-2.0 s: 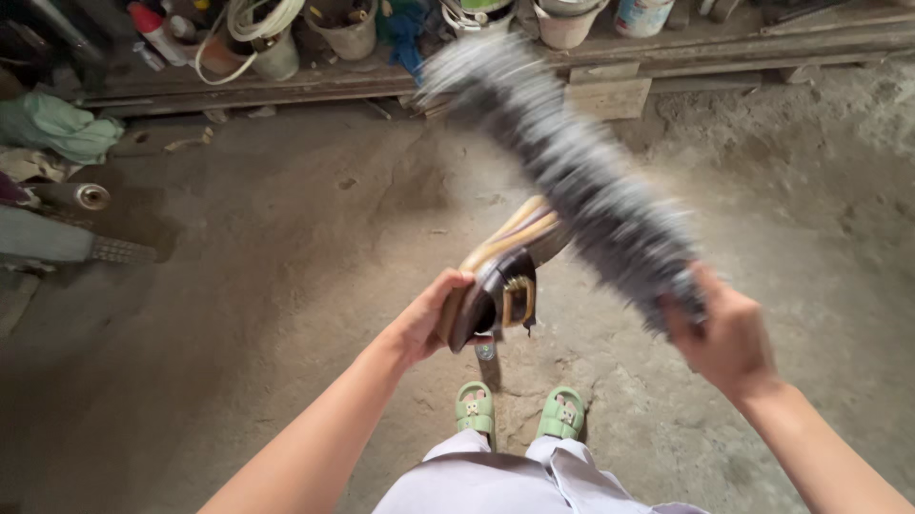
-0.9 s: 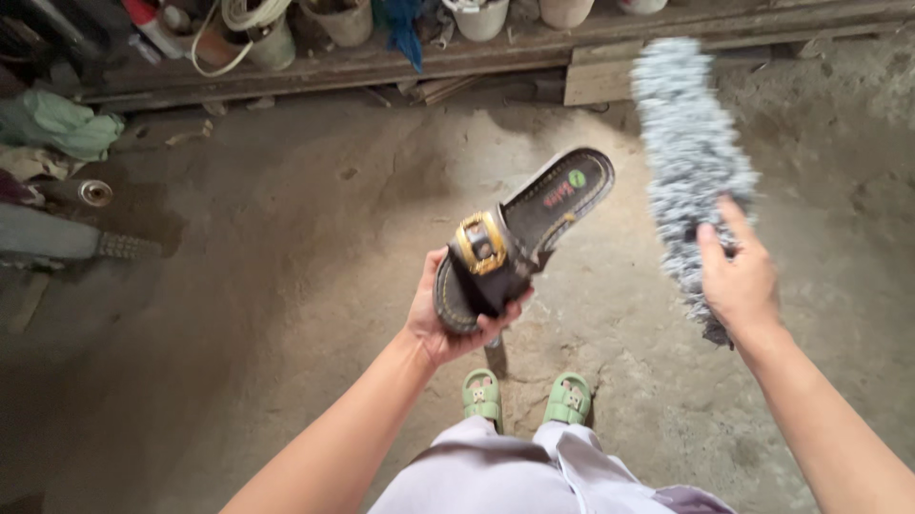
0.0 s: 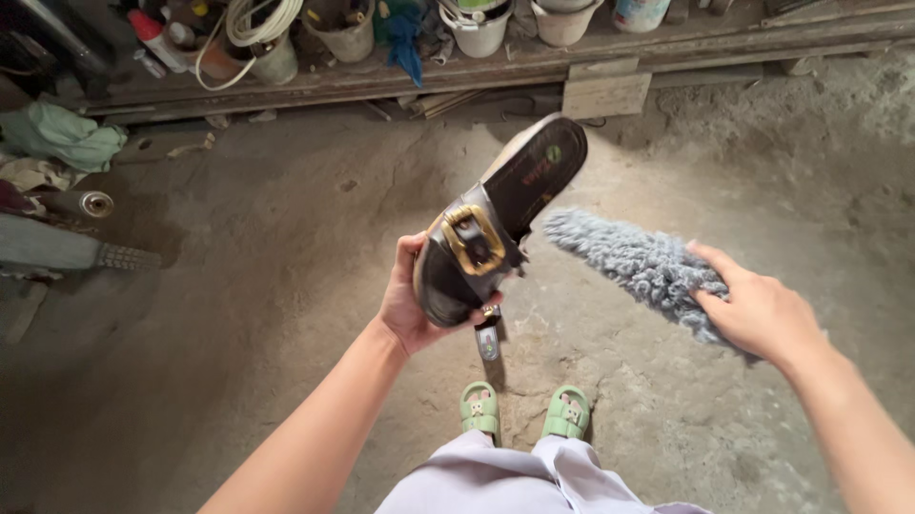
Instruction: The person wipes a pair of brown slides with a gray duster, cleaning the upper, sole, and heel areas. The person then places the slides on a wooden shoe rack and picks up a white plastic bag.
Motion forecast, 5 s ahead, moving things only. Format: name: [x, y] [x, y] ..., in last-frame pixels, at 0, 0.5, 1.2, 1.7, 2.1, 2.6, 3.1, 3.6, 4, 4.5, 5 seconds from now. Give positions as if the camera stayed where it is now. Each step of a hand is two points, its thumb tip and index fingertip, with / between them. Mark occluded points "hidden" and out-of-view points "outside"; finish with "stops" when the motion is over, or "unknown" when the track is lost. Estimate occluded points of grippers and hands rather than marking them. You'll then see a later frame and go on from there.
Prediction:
brown slide sandal with gold buckle: [499, 218] [546, 249] [544, 194] [513, 226] [507, 233] [502, 244] [397, 162] [453, 221] [463, 233] [497, 270] [420, 195]
fluffy gray duster: [646, 271] [550, 156] [598, 180] [602, 159] [631, 164] [632, 177] [640, 338] [551, 183] [538, 153] [552, 157] [624, 389]
left hand: [421, 232]/[496, 238] [462, 204]/[516, 266] [545, 205]/[559, 212] [499, 232]/[536, 244] [490, 232]/[538, 242] [485, 235]/[533, 259] [375, 154]/[430, 158] [444, 200]/[491, 228] [453, 210]/[498, 241] [491, 238]/[513, 282] [432, 190]/[417, 190]
right hand: [697, 295]/[696, 246] [637, 304]/[633, 210] [569, 264]/[595, 255] [643, 283]/[652, 253] [667, 280]/[672, 246] [680, 294]/[684, 263] [684, 391]/[686, 362] [625, 297]/[623, 268] [607, 257]/[598, 217] [603, 263]/[609, 229] [656, 411]/[646, 382]

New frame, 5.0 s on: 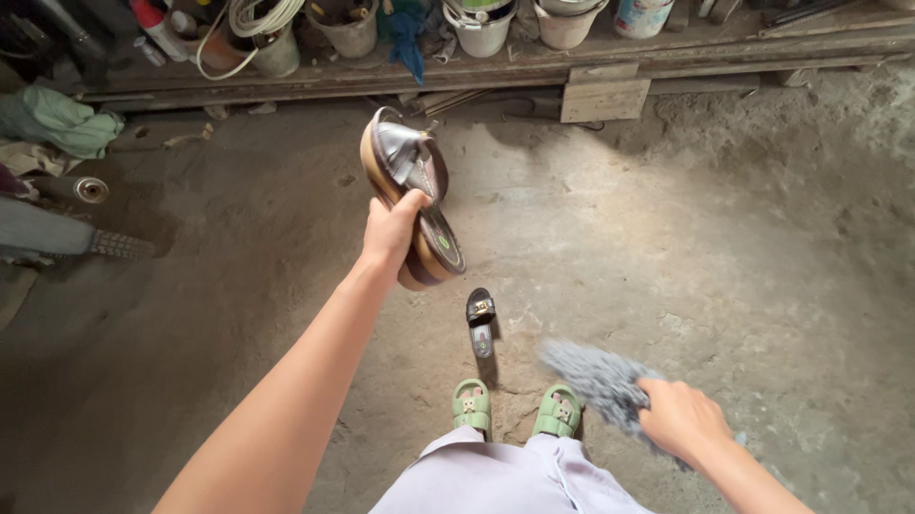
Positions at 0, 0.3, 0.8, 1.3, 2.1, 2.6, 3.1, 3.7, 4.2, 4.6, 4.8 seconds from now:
brown slide sandal with gold buckle: [415, 200] [431, 224] [465, 265] [466, 237] [451, 239] [459, 239] [460, 241] [461, 202] [429, 173] [456, 173] [445, 156]
fluffy gray duster: [618, 390] [609, 321] [482, 212] [612, 317] [668, 236] [600, 207] [705, 247] [652, 241] [571, 286] [547, 257] [540, 241]
left hand: [426, 196]/[411, 195] [449, 228]/[410, 227] [474, 247]/[455, 252] [457, 240]/[471, 253] [440, 214]/[467, 262] [447, 211]/[476, 258] [452, 220]/[476, 252] [441, 180]/[479, 198] [415, 166]/[444, 169] [449, 160]/[466, 162] [430, 142]/[455, 144]
right hand: [649, 411]/[639, 382] [633, 354]/[646, 335] [562, 308]/[562, 265] [629, 329]/[640, 309] [780, 266]/[775, 237] [694, 271]/[686, 240] [775, 295]/[781, 267] [711, 301]/[720, 275] [669, 377]/[678, 341] [597, 316]/[599, 288] [602, 296]/[589, 278]

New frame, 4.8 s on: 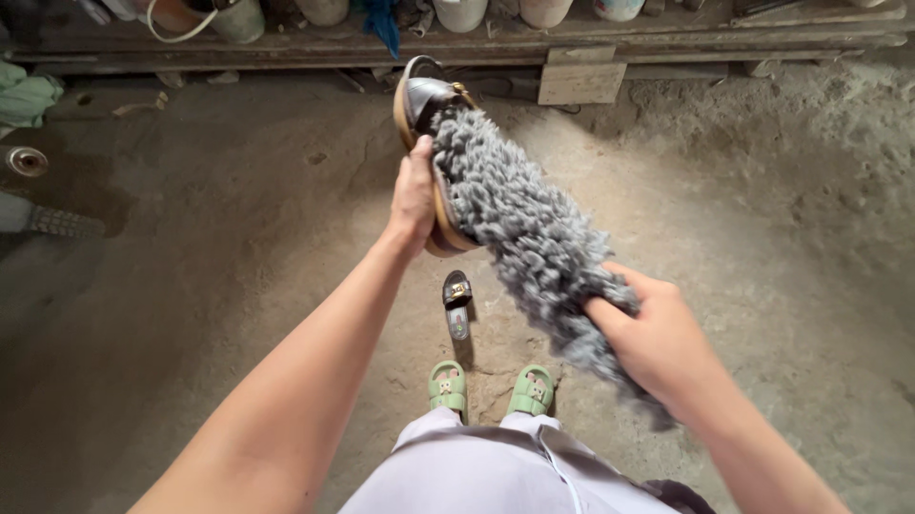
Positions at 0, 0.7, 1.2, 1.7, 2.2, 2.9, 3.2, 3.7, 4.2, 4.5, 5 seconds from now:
brown slide sandal with gold buckle: [435, 154] [419, 170] [429, 162] [447, 159] [435, 134] [402, 177] [413, 181] [435, 159] [354, 111] [349, 122] [419, 148]
fluffy gray duster: [532, 243] [533, 252] [696, 234] [558, 250] [512, 201] [632, 260] [538, 280] [501, 223] [477, 218] [657, 310] [521, 252]
left hand: [420, 139]/[445, 143] [395, 143]/[438, 148] [415, 137]/[434, 152] [443, 144]/[439, 166] [446, 119]/[418, 143] [379, 147]/[418, 161] [399, 152]/[429, 167] [440, 151]/[444, 163] [363, 85]/[345, 114] [329, 94]/[347, 125] [420, 135]/[429, 137]
right hand: [591, 298]/[578, 280] [604, 312]/[580, 293] [775, 296]/[776, 272] [617, 308]/[611, 287] [550, 268]/[549, 237] [689, 331]/[697, 302] [615, 345]/[612, 321] [533, 292]/[533, 268] [552, 310]/[538, 279] [683, 340]/[687, 314] [579, 329]/[579, 296]

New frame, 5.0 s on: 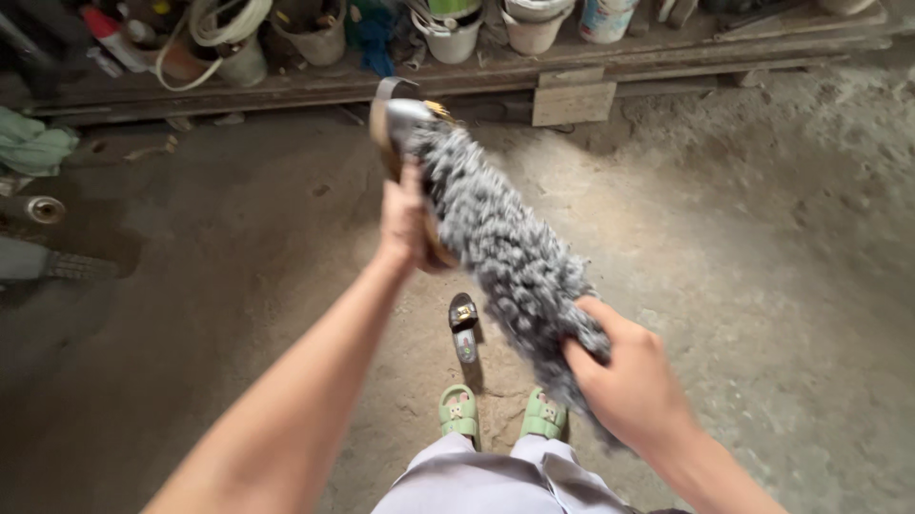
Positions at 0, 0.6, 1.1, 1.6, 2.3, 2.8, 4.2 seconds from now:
brown slide sandal with gold buckle: [412, 168] [428, 92] [403, 86] [421, 165] [479, 201] [498, 198] [400, 198]
fluffy gray duster: [512, 264] [504, 182] [576, 286] [599, 343] [617, 187] [568, 164] [558, 292]
left hand: [411, 156]/[422, 157] [427, 99]/[432, 97] [374, 69]/[384, 67] [394, 144]/[441, 153] [440, 178]/[493, 190] [474, 190]/[512, 201] [381, 196]/[418, 200]
right hand: [572, 338]/[571, 304] [537, 247]/[530, 214] [635, 385]/[639, 351] [645, 400]/[659, 376] [646, 307]/[651, 259] [561, 265]/[576, 237] [655, 399]/[660, 358]

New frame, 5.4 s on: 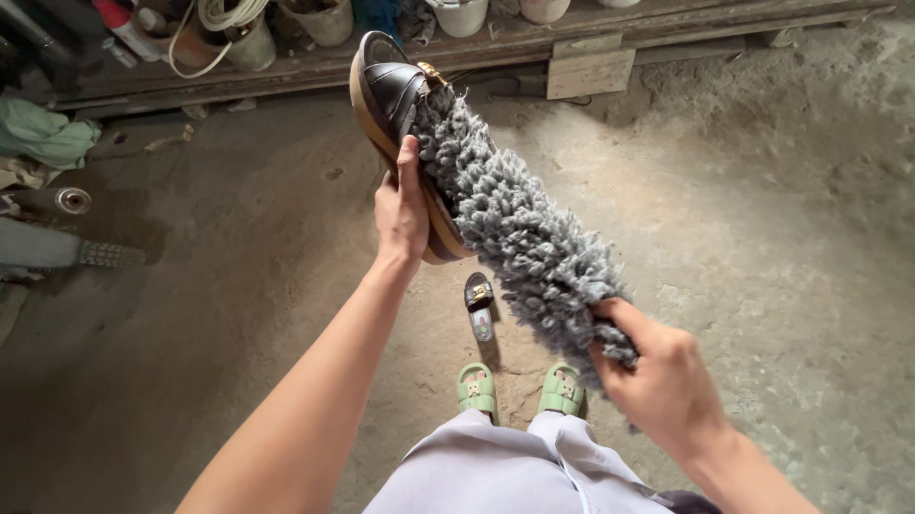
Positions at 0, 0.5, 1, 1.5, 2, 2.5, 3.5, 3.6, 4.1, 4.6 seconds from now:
brown slide sandal with gold buckle: [405, 143] [424, 168] [416, 165] [402, 151] [383, 134] [456, 187] [484, 229] [485, 215] [551, 231] [556, 236]
fluffy gray duster: [526, 240] [514, 249] [491, 217] [508, 255] [625, 378] [538, 243] [633, 312] [635, 315] [513, 311] [539, 346]
left hand: [406, 147]/[419, 159] [423, 170]/[457, 170] [408, 166]/[446, 167] [395, 143]/[416, 178] [332, 121]/[392, 109] [406, 163]/[486, 188] [458, 203]/[495, 235] [477, 217]/[501, 243] [551, 246]/[554, 237] [525, 214]/[478, 180]
right hand: [593, 345]/[586, 317] [575, 323]/[557, 297] [534, 267]/[515, 243] [565, 320]/[542, 300] [657, 410]/[664, 390] [574, 353]/[572, 329] [636, 324]/[628, 316] [639, 318]/[647, 315] [554, 291]/[535, 317] [548, 298]/[540, 327]

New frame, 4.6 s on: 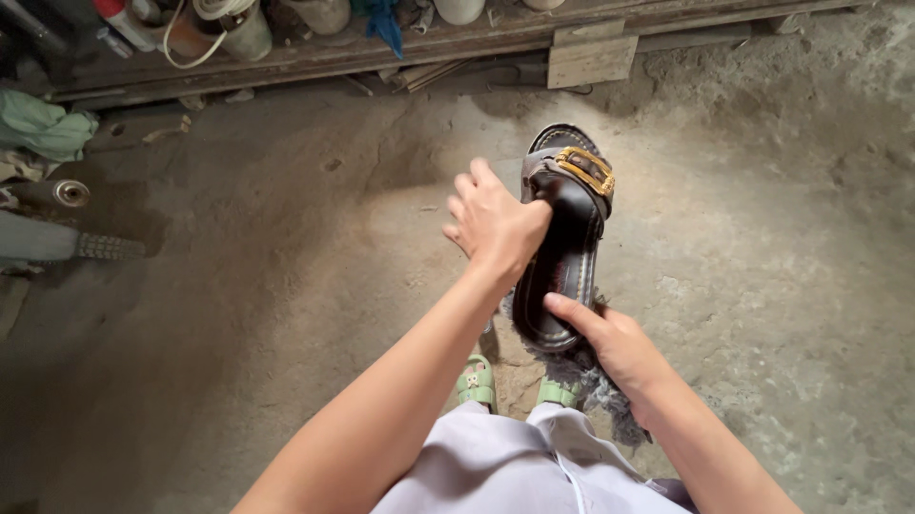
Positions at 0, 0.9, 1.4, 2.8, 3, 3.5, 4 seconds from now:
brown slide sandal with gold buckle: [563, 237] [571, 242] [468, 192] [418, 132] [431, 139] [426, 146] [417, 138]
fluffy gray duster: [543, 350] [594, 320] [641, 235] [743, 255] [744, 207] [546, 237] [537, 252]
left hand: [532, 213]/[485, 176] [582, 260]/[571, 262] [480, 194]/[482, 205] [374, 105]/[429, 115] [387, 114]/[434, 126] [426, 127]/[416, 144] [427, 131]/[398, 144]
right hand: [554, 302]/[544, 330] [561, 317]/[572, 335] [715, 322]/[717, 296] [827, 291]/[815, 264] [831, 275]/[815, 253] [619, 310]/[605, 270] [585, 294]/[565, 286]

